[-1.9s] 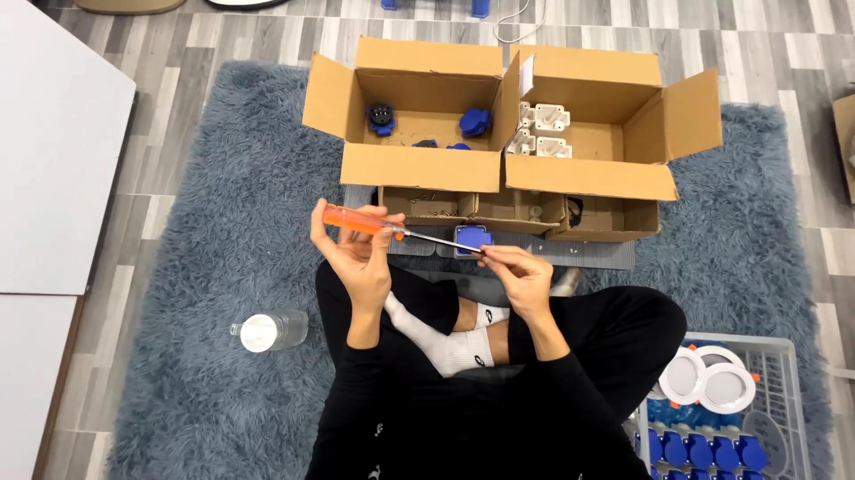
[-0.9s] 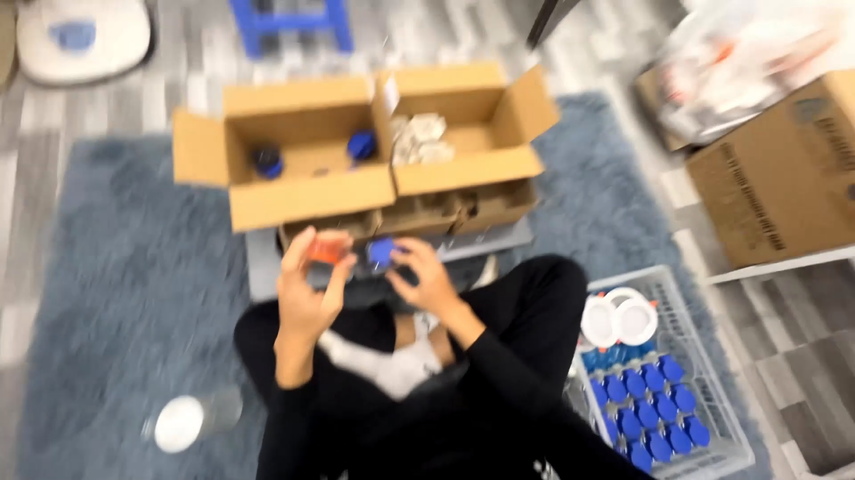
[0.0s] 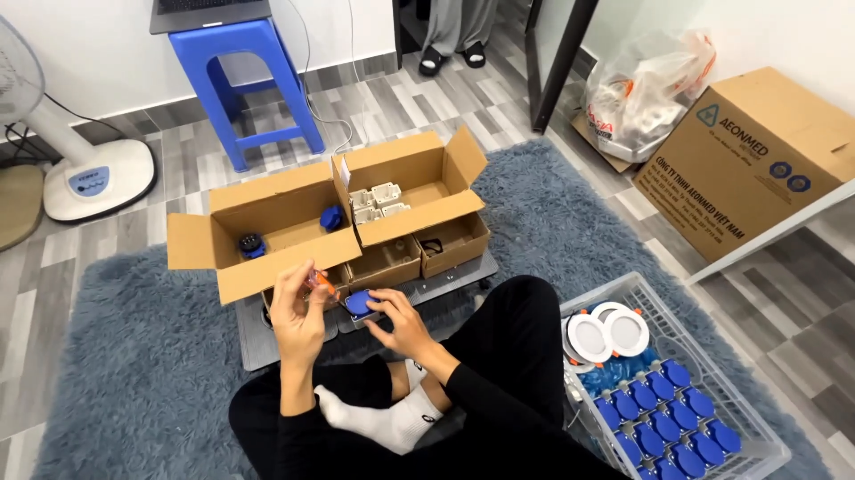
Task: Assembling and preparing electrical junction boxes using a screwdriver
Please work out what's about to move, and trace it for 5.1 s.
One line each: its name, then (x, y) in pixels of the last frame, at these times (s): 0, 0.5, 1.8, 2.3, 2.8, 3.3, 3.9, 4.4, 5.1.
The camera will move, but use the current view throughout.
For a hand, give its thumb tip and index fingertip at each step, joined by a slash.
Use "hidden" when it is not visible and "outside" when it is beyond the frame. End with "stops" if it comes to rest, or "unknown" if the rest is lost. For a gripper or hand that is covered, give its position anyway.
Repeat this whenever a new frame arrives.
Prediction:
orange-handled screwdriver: (325, 285) (320, 293) (309, 293) (307, 290) (307, 287) (307, 288) (314, 294) stops
left hand: (328, 285)/(313, 259) (319, 292)/(306, 265) (321, 295)/(301, 266) (317, 295)/(298, 267) (297, 291)/(299, 261) (318, 291)/(298, 261) (323, 298)/(306, 269) (303, 295)/(303, 270) (301, 298)/(305, 272)

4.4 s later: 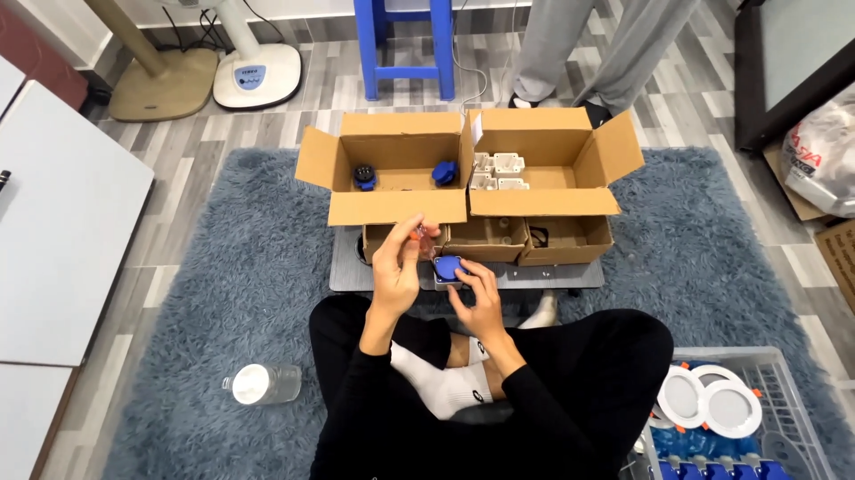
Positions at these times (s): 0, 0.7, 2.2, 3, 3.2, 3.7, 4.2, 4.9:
orange-handled screwdriver: (427, 245) (426, 242) (447, 388) hidden hidden hidden (457, 391) (457, 391)
white junction box with blue lid: (448, 269) (447, 269) (455, 277) (467, 288) (477, 308) (458, 352) (471, 346) (473, 355)
left hand: (420, 240)/(427, 215) (417, 242)/(429, 218) (457, 404)/(459, 391) (428, 413)/(424, 410) (417, 365)/(414, 354) (441, 341)/(457, 339) (455, 351)/(458, 323) (450, 345)/(465, 338)
right hand: (449, 284)/(454, 269) (450, 283)/(456, 269) (441, 295)/(466, 263) (456, 301)/(484, 277) (470, 325)/(491, 295) (466, 369)/(467, 327) (477, 357)/(473, 324) (477, 371)/(475, 336)

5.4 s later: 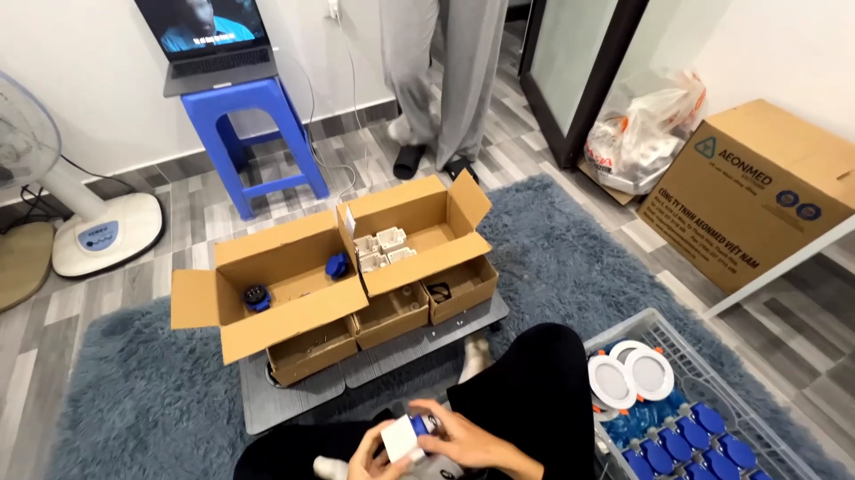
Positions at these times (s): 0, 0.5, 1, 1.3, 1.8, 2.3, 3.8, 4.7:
white junction box with blue lid: (407, 436) (413, 451) (418, 454) (423, 465) (443, 446) (511, 467) hidden hidden
blue socket cover with black core: (337, 267) (337, 267) (337, 267) (337, 267) (337, 267) (337, 267) (337, 267) (280, 307)
left hand: (409, 462)/(392, 421) (396, 445)/(403, 425) (410, 472)/(393, 425) (416, 463)/(413, 438) outside/(422, 422) outside/(506, 466) (310, 307)/(288, 296) (313, 309)/(292, 294)
right hand: (422, 443)/(412, 406) (436, 464)/(406, 432) (433, 472)/(415, 435) outside/(418, 439) (451, 454)/(451, 416) (526, 479)/(517, 440) (530, 395)/(554, 362) (527, 396)/(550, 368)

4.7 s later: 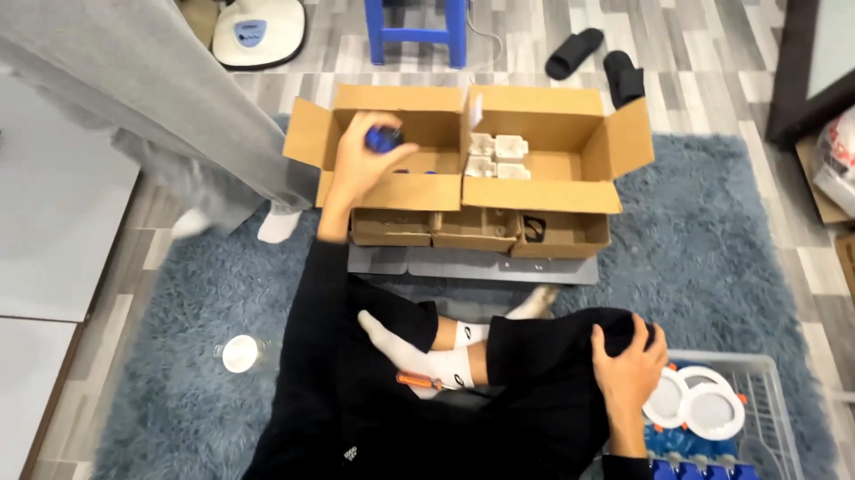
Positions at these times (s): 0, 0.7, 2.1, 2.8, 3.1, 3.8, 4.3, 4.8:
blue socket cover with black core: (383, 137) (429, 264) (446, 245) (446, 245) (448, 252) stops
black rubber gasket: hidden hidden (480, 249) (447, 253) stops
left hand: (416, 151)/(400, 125) (444, 279)/(441, 243) (450, 251)/(463, 245) (437, 255)/(443, 256) (437, 255)/(441, 255) (438, 256)/(443, 256) (441, 268)/(439, 267) (458, 274)/(435, 250)
right hand: (594, 326)/(637, 315) (522, 221)/(547, 220) (486, 257)/(490, 244) (459, 266)/(460, 259) (463, 256)/(459, 255) (461, 255)/(458, 257) (472, 262)/(463, 259) (469, 264)/(463, 261)

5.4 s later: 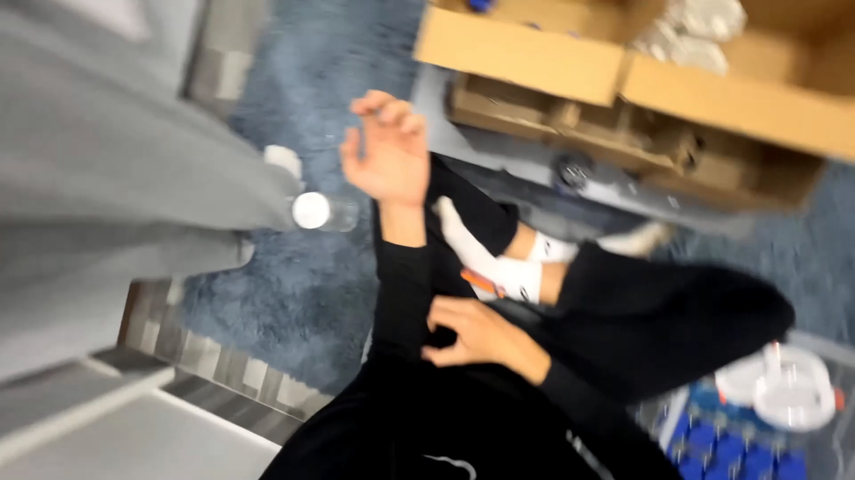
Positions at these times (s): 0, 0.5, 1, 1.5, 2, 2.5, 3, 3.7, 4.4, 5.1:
blue socket cover with black core: (572, 173) (572, 173) (572, 173) (572, 173) (572, 173) (572, 173) (572, 173) (572, 173) (572, 173) (586, 205)
white junction box base: (712, 16) (712, 16) (712, 16) (712, 16) (712, 16) (712, 16) (712, 16) (722, 51) (688, 152) (646, 276)
black rubber gasket: (572, 173) (572, 173) (572, 173) (572, 173) (572, 173) (572, 173) (572, 173) (572, 173) (572, 173) (586, 205)
left hand: (348, 136)/(353, 120) (338, 149)/(340, 138) (365, 147)/(373, 133) (103, 157)/(64, 147) (255, 101)/(188, 74) (451, 181)/(434, 145) (464, 190)/(446, 165) (473, 199)/(452, 182) (519, 217)/(514, 196) (585, 228)/(582, 178)
right hand: (425, 352)/(438, 336) (421, 356)/(428, 345) (417, 327)/(426, 330) (422, 315)/(427, 315) (427, 297)/(430, 298) (494, 276)/(492, 271) (688, 223)/(688, 213) (748, 77)/(725, 58) unknown

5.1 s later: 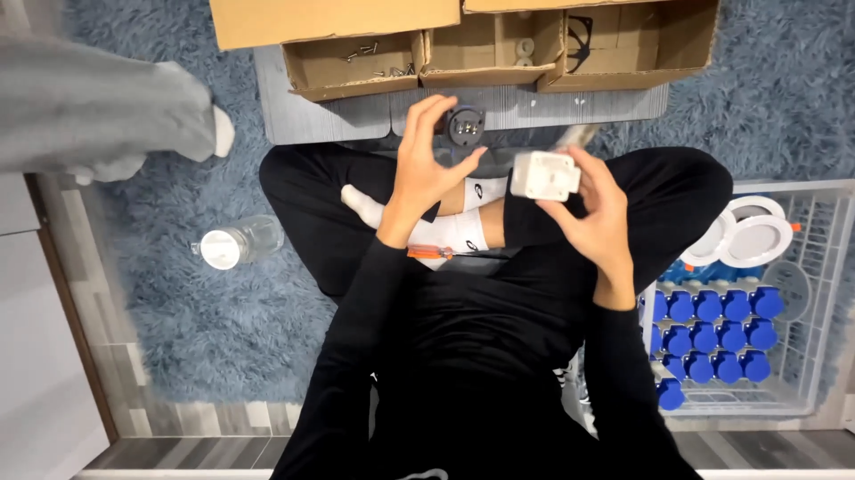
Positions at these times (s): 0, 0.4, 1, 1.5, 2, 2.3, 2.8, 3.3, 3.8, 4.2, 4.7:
blue socket cover with black core: (464, 128) (437, 159) (431, 168) (427, 171) (441, 151) (469, 111) (475, 107) (469, 103) (464, 110) (466, 114) (467, 117)
white junction box base: (546, 176) (483, 114) (473, 109) (473, 109) (473, 109) (473, 109) (476, 120) (471, 118) (468, 124) (470, 128) (470, 131)
black rubber gasket: (464, 128) (438, 161) (433, 169) (430, 171) hidden hidden hidden hidden hidden hidden hidden
left hand: (479, 151)/(451, 101) (457, 186)/(410, 141) (459, 190)/(413, 165) (460, 189)/(423, 165) (464, 167)/(450, 124) (472, 136)/(473, 94) (490, 133)/(478, 99) (485, 126)/(468, 107) stops
right hand: (540, 205)/(567, 148) (482, 144)/(503, 90) (456, 204)/(465, 194) (433, 192)/(434, 190) (489, 167)/(485, 152) (498, 158)/(509, 131) (484, 145)/(498, 122) (491, 132)/(500, 114) (472, 50)/(510, 69) (461, 39)/(507, 54) (461, 32)/(506, 35)

